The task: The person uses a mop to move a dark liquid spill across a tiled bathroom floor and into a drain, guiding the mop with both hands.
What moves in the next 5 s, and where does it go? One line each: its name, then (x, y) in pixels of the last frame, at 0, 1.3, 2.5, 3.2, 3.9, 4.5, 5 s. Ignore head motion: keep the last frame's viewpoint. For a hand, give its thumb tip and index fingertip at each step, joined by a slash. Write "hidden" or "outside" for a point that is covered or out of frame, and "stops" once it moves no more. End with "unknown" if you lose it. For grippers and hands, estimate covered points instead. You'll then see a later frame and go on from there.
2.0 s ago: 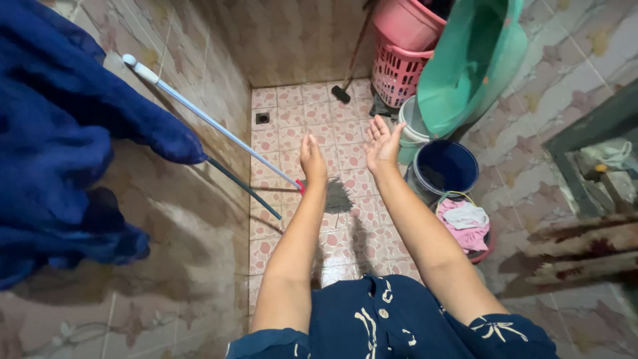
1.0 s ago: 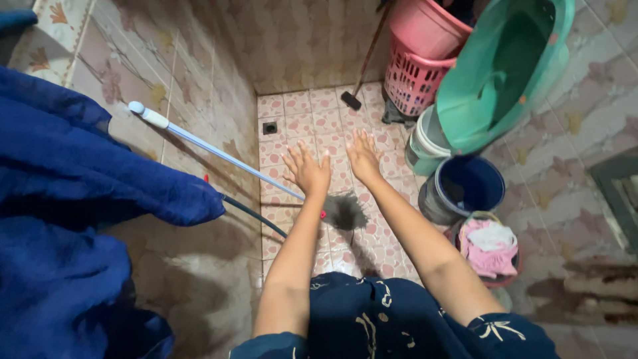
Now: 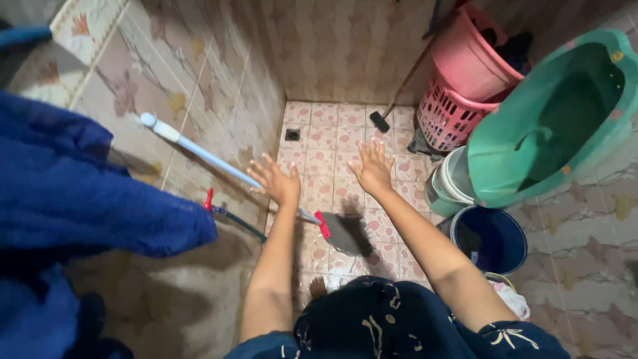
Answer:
string mop with light blue handle and red clamp: (257, 185) (256, 179) (344, 171) (372, 174) (417, 175) (440, 174) (435, 153)
left hand: (294, 164)/(263, 154) (232, 153)/(222, 158) (343, 166)/(339, 161) (373, 173)/(368, 164) (413, 180)/(410, 170) (429, 176)/(428, 170) (422, 155)/(424, 145)
right hand: (348, 165)/(361, 143) (291, 139)/(303, 120) (339, 134)/(351, 118) (395, 119)/(397, 127) (526, 83)/(521, 94) (613, 83)/(597, 97) (623, 70)/(612, 82)

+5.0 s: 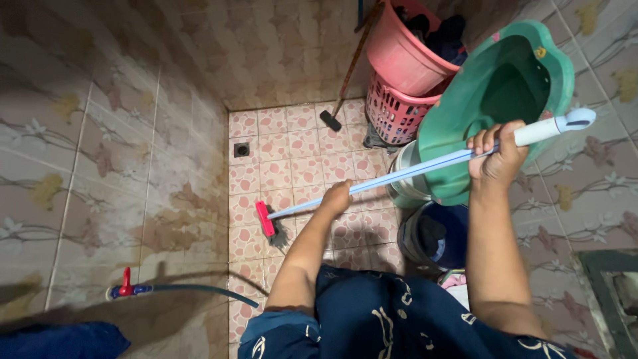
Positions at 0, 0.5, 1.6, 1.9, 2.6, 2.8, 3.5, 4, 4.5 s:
string mop with light blue handle and red clamp: (369, 184) (352, 158) (308, 81) (311, 66) (326, 51) (336, 61) (332, 94) (327, 109) (314, 120)
left hand: (350, 198)/(351, 185) (338, 175)/(338, 164) (310, 100)/(307, 89) (314, 85)/(309, 75) (333, 57)/(332, 58) (342, 71)/(341, 66) (333, 104)/(336, 97) (326, 112)/(333, 108) (317, 115)/(320, 115)
right hand: (513, 124)/(506, 134) (503, 100)/(474, 109) (385, 38)/(374, 44) (341, 12)/(343, 20) (366, 15)/(372, 17) (369, 28)/(374, 31) (367, 72)/(371, 76) (358, 93)/(363, 95) (349, 122)/(351, 122)

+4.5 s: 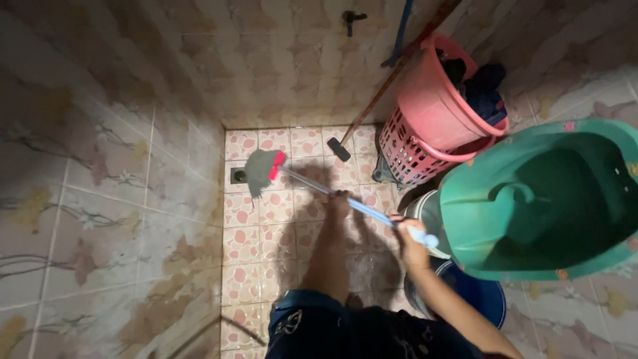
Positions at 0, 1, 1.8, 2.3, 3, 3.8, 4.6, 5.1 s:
string mop with light blue handle and red clamp: (352, 203) (358, 168) (400, 224) (377, 262) (354, 288) (421, 296) (460, 327) (401, 307)
left hand: (352, 191)/(354, 189) (362, 168)/(353, 149) (400, 228)/(397, 215) (380, 259)/(370, 248) (354, 282)/(345, 271) (422, 277)/(409, 265) (456, 319)/(452, 304) (389, 296)/(387, 290)
right hand: (401, 225)/(404, 225) (408, 174)/(411, 174) (479, 233)/(477, 236) (441, 277)/(442, 277) (419, 303)/(418, 302) (485, 350)/(490, 352) outside (490, 341)/(487, 343)

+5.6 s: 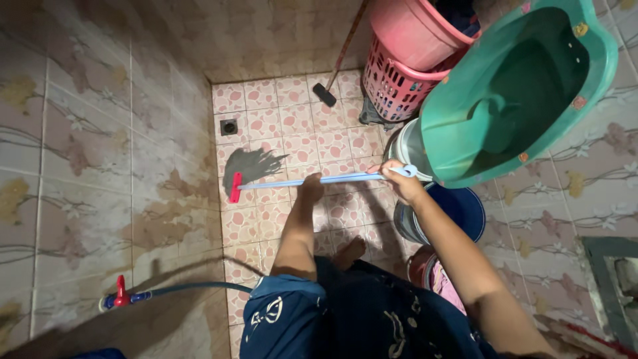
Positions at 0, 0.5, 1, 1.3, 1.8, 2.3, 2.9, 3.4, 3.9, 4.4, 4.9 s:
string mop with light blue handle and red clamp: (327, 181) (322, 189) (376, 179) (400, 187) (410, 192) (356, 210) (315, 237) (403, 249) (456, 271) (440, 281) (364, 314)
left hand: (321, 179)/(323, 168) (318, 191)/(317, 183) (371, 181)/(368, 176) (391, 185)/(393, 180) (407, 195)/(406, 183) (357, 203)/(355, 190) (313, 233)/(305, 226) (398, 235)/(386, 222) (445, 255)/(436, 241) (433, 269)/(424, 253) (361, 291)/(351, 277)
right hand: (384, 169)/(383, 172) (389, 180)/(387, 181) (458, 185)/(456, 184) (491, 200)/(490, 199) (501, 211)/(500, 211) (436, 209)/(437, 209) (383, 242)/(385, 241) (490, 288)/(493, 289) (545, 333)/(549, 334) (551, 328)/(552, 328) (449, 349)/(449, 346)

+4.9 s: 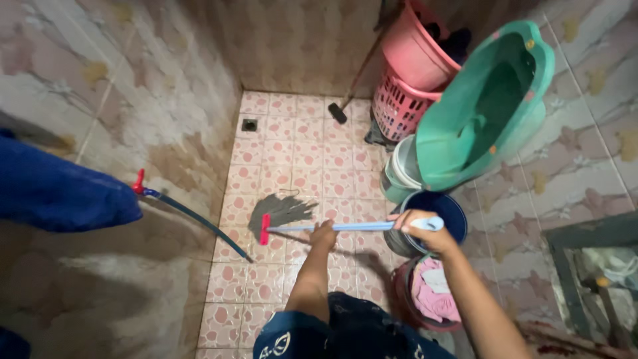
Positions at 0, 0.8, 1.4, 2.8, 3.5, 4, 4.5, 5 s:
string mop with light blue handle and red clamp: (339, 227) (335, 246) (389, 247) (333, 241) (323, 254) (321, 255) (332, 259) (348, 263)
left hand: (341, 226)/(333, 217) (342, 244)/(321, 235) (393, 253)/(382, 237) (316, 216)/(333, 214) (254, 220)/(282, 200) (253, 220)/(281, 200) (274, 220)/(303, 204) (316, 227)/(330, 217)
right hand: (403, 228)/(404, 229) (404, 246)/(401, 249) (476, 271)/(471, 273) (392, 233)/(393, 240) (398, 228)/(397, 234) (399, 222)/(404, 232) (402, 232)/(401, 237) (422, 245)/(415, 243)

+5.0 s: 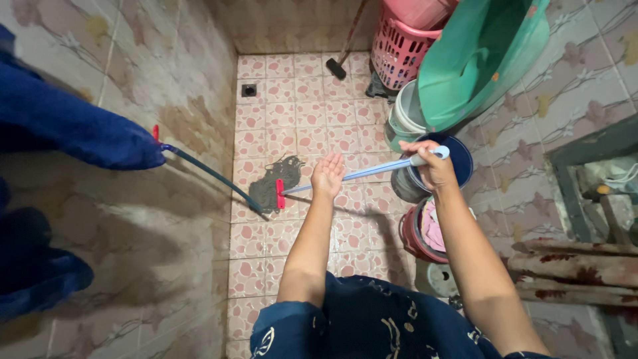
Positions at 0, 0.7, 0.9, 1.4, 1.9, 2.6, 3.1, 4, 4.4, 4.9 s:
string mop with light blue handle and red clamp: (353, 176) (377, 178) (391, 181) (435, 187) (435, 194) (346, 196) (345, 201) (431, 208) (422, 237) (363, 254)
left hand: (321, 158)/(334, 150) (379, 188)/(367, 169) (395, 192)/(379, 173) (442, 196)/(427, 182) (441, 202)/(427, 192) (348, 200)/(334, 189) (352, 203)/(333, 195) (441, 210)/(434, 203) (428, 238)/(420, 227) (374, 250)/(360, 241)
right hand: (421, 149)/(415, 150) (461, 152)/(456, 166) (485, 159)/(477, 171) (537, 193)/(526, 201) (538, 191)/(529, 200) (408, 187)/(409, 193) (409, 191)/(411, 195) (502, 215)/(507, 218) (504, 250)/(505, 254) (443, 267)/(443, 272)

